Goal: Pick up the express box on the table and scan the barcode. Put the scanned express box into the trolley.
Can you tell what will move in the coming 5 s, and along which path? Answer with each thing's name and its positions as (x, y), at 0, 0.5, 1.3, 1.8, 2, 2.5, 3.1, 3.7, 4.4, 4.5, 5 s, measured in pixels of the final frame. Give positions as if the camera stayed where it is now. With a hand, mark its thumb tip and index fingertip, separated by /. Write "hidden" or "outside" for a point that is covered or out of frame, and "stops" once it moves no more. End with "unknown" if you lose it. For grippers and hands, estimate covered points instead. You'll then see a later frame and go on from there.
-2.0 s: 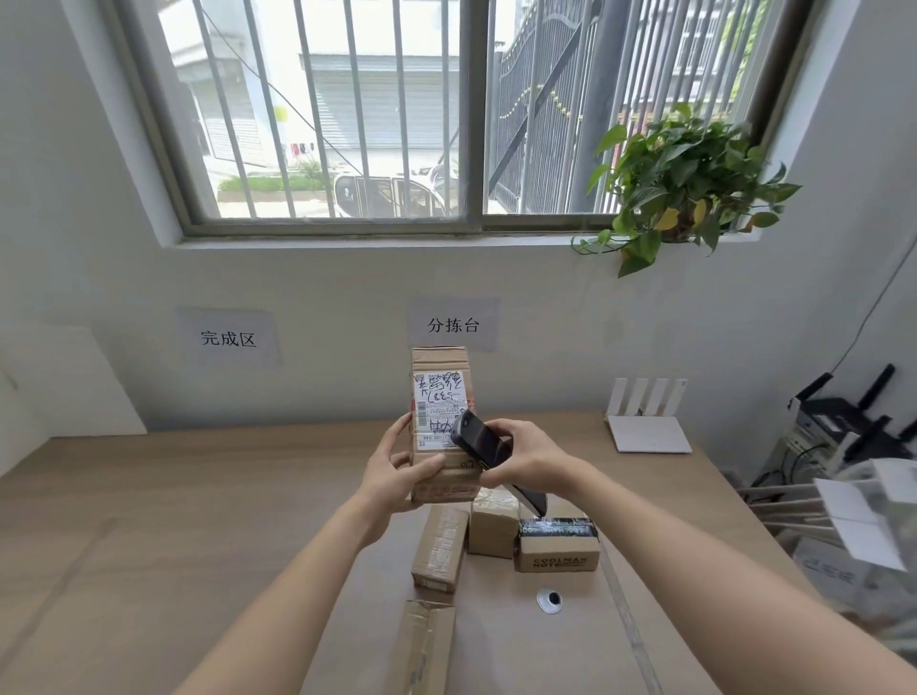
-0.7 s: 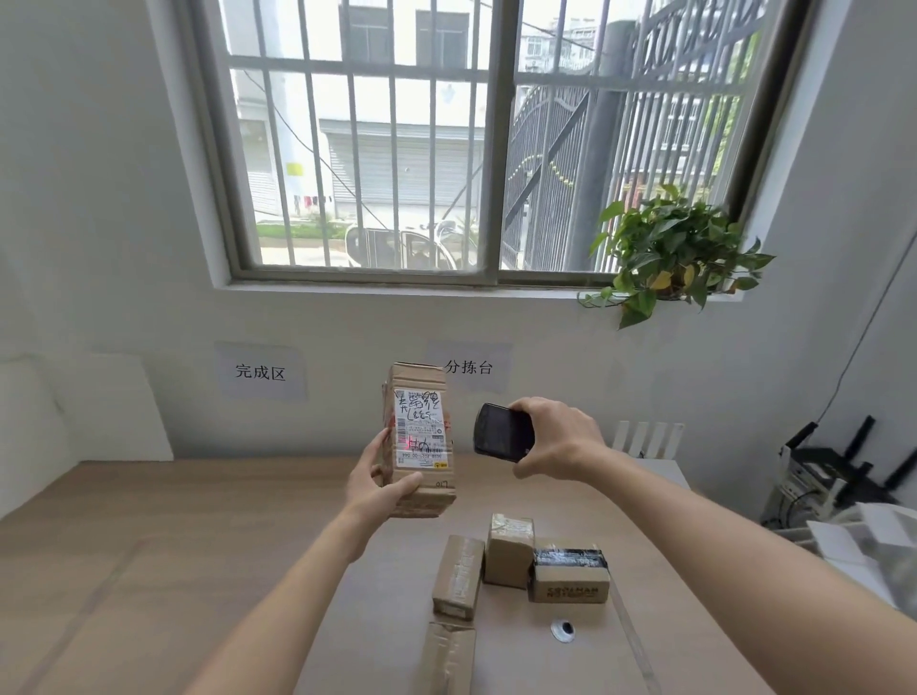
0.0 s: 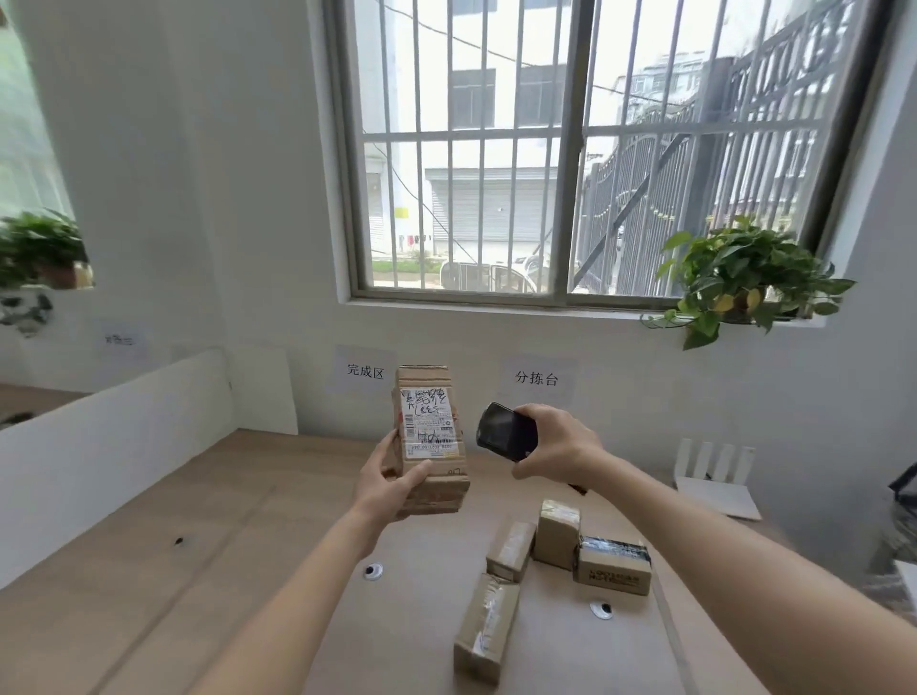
black handheld barcode scanner: (516, 437) (229, 574) hidden hidden hidden outside outside outside outside outside outside
cardboard box with scribbled label and red tape: (430, 437) (52, 628) hidden hidden hidden hidden outside hidden hidden hidden hidden
left hand: (433, 466)/(403, 429) (105, 612)/(69, 573) unknown
right hand: (512, 472)/(507, 418) (225, 639)/(205, 576) unknown

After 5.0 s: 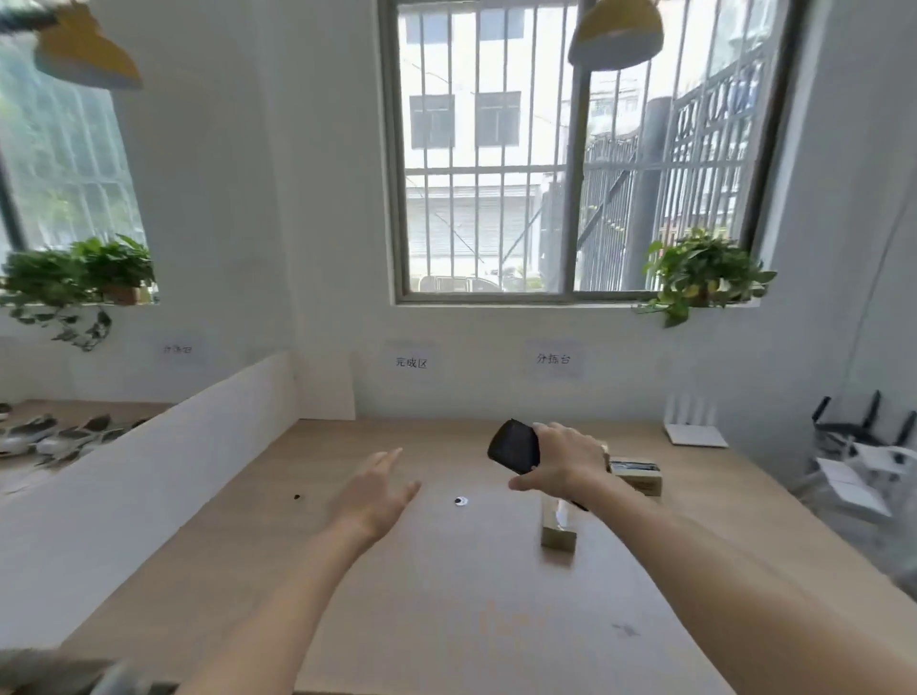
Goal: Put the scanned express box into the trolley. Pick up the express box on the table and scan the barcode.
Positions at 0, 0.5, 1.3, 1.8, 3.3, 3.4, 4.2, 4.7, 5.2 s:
black handheld barcode scanner: (521, 451) (697, 453) (623, 448) (599, 478) (596, 453) (599, 444) (626, 417) (661, 414) (680, 410)
long taped cardboard box with white label: (559, 524) (559, 524) (559, 524) (559, 524) (573, 464) (574, 452) (591, 413) (627, 396) (643, 386)
left hand: (416, 479)/(397, 447) (582, 466)/(555, 437) (553, 452)/(539, 439) (552, 482)/(538, 475) (564, 440)/(558, 447) (565, 431)/(558, 439) (589, 432)/(571, 404) (624, 404)/(605, 397) (648, 412)/(623, 388)
right hand: (506, 480)/(529, 443) (682, 474)/(702, 453) (617, 456)/(632, 447) (594, 485)/(602, 480) (587, 453)/(588, 450) (588, 445)/(591, 441) (612, 422)/(612, 415) (649, 420)/(648, 411) (672, 420)/(665, 407)

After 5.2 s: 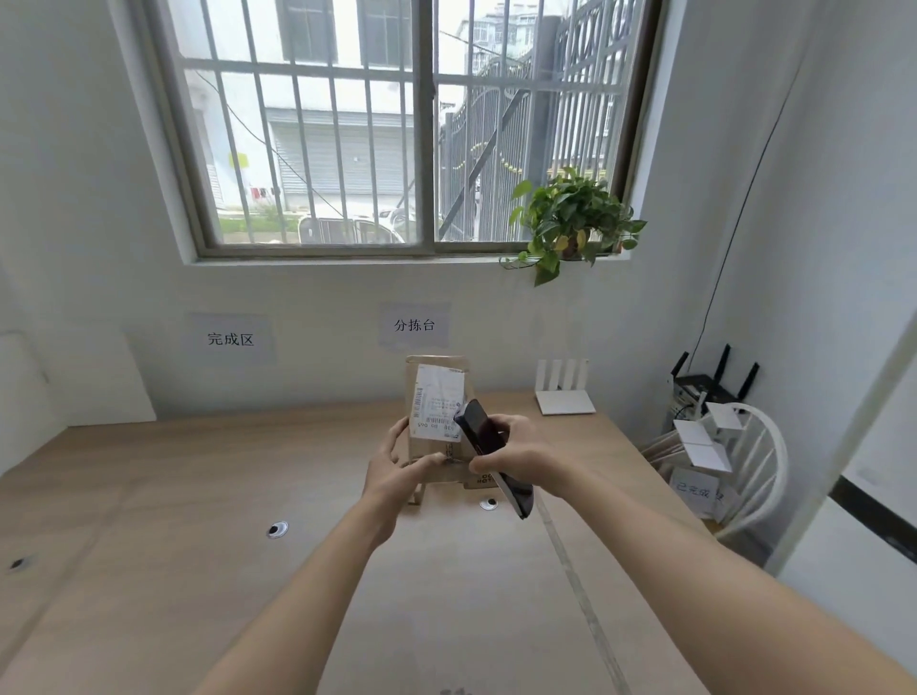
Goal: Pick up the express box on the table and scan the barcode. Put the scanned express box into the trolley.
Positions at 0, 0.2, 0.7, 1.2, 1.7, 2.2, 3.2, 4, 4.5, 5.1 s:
black handheld barcode scanner: (491, 450) (493, 450) (491, 414) (495, 389) (488, 387) (448, 422) outside hidden hidden hidden
long taped cardboard box with white label: (438, 417) (440, 414) (433, 407) (409, 402) (400, 403) (366, 431) hidden hidden hidden hidden
left hand: (443, 460)/(414, 417) (442, 454)/(416, 414) (426, 432)/(405, 402) (400, 428)/(377, 399) (390, 430)/(366, 401) (356, 460)/(325, 433) unknown
right hand: (477, 470)/(472, 444) (480, 473)/(475, 443) (480, 446)/(482, 402) (493, 423)/(490, 376) (489, 421)/(486, 375) (452, 458)/(440, 408) outside unknown

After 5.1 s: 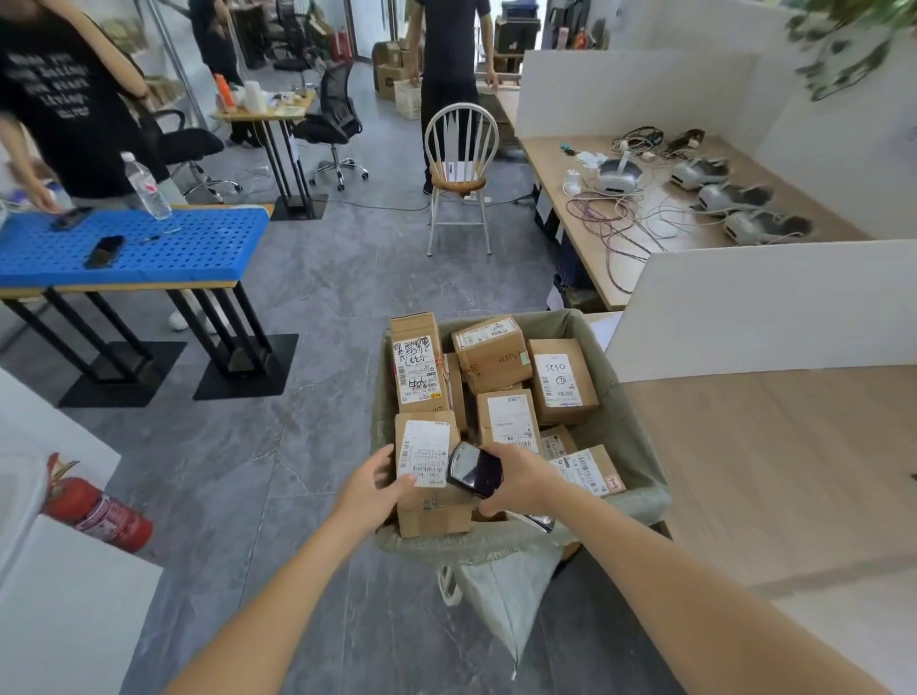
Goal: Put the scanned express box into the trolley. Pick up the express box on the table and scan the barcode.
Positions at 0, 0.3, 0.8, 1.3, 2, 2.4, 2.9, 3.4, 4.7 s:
black handheld barcode scanner: (484, 476) (531, 483) outside hidden hidden hidden hidden hidden hidden
long taped cardboard box with white label: (428, 470) (417, 499) (373, 588) (373, 588) hidden hidden hidden hidden hidden
left hand: (414, 479)/(393, 444) (430, 478)/(415, 435) (666, 588)/(637, 485) unknown
right hand: (480, 510)/(475, 460) (516, 527)/(529, 460) outside unknown

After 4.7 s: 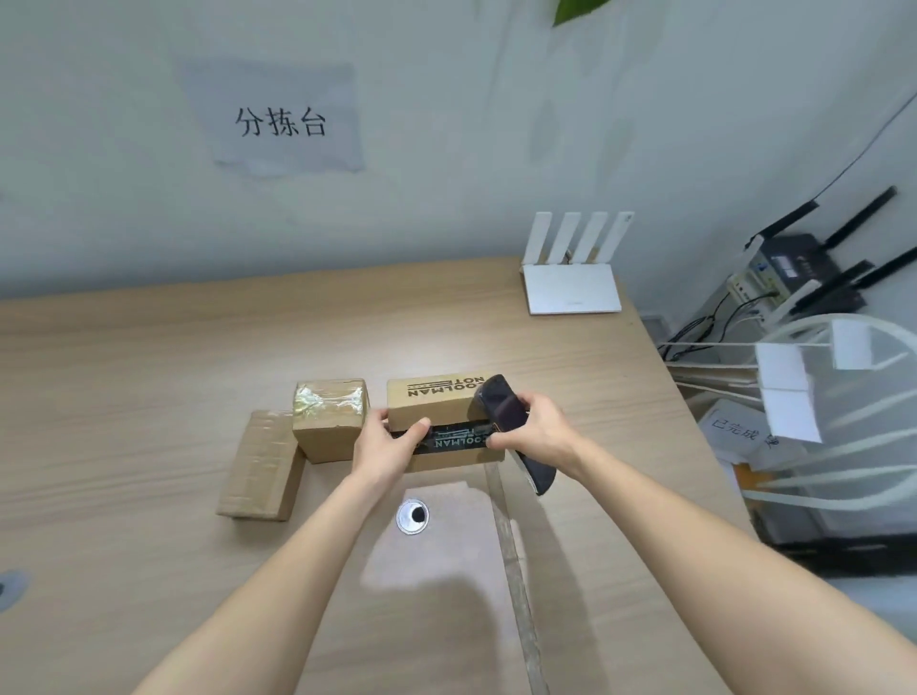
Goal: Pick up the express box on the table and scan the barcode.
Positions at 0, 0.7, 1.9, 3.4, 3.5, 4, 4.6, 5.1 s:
black handheld barcode scanner: (513, 426) (591, 482) (559, 628) (478, 642) (487, 662) hidden hidden hidden
COOLMAN cardboard box with black tape: (441, 420) (434, 385) (366, 411) (98, 476) (17, 492) hidden hidden hidden
left hand: (425, 419)/(394, 410) (371, 481)/(345, 414) (213, 532)/(154, 412) outside outside unknown
right hand: (488, 446)/(501, 418) (540, 522)/(556, 458) outside/(502, 558) outside/(483, 541) outside/(491, 537) unknown

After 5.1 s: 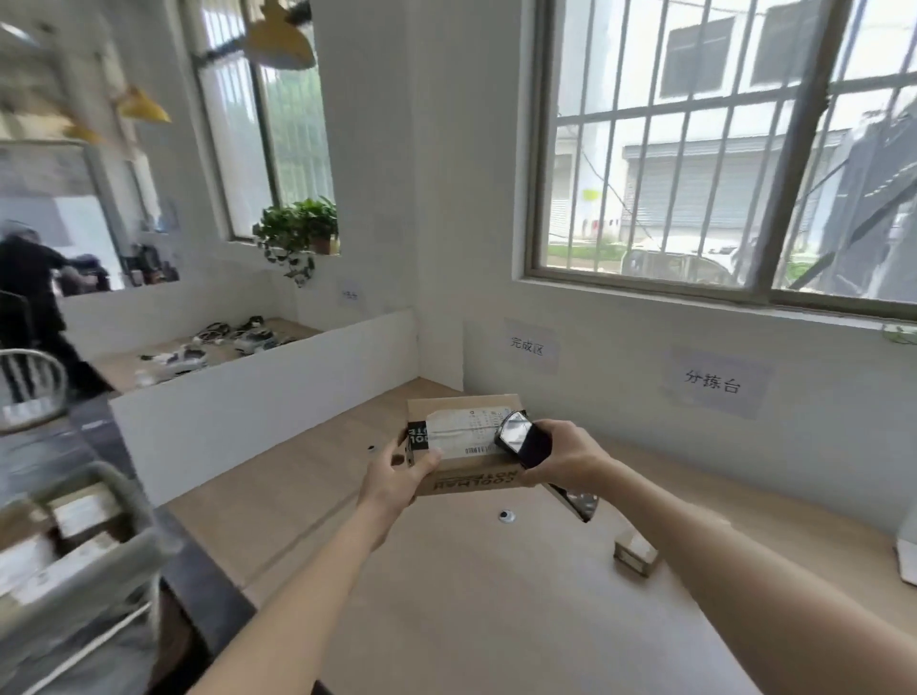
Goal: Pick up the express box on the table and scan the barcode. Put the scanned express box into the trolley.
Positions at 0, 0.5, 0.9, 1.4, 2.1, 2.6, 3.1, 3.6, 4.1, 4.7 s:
black handheld barcode scanner: (533, 450) (200, 459) (61, 480) (64, 458) (88, 478) (94, 472) (106, 443) (144, 432) (298, 423) (603, 541)
COOLMAN cardboard box with black tape: (464, 443) (165, 475) (31, 510) (28, 498) (61, 524) (61, 525) (55, 500) (49, 509) (49, 509) hidden
left hand: (442, 450)/(425, 434) (96, 505)/(71, 478) outside outside (16, 498)/outside (14, 496)/outside (23, 466)/(9, 456) (64, 445)/(65, 427) (231, 419)/(238, 390) (487, 486)/(488, 445)
right hand: (523, 483)/(527, 456) (182, 496)/(199, 470) (45, 515)/(61, 487) (46, 478)/(62, 457) (75, 492)/(88, 476) (85, 486)/(94, 473) (92, 457)/(105, 437) (125, 452)/(144, 425) (280, 446)/(304, 417) (575, 567)/(610, 537)

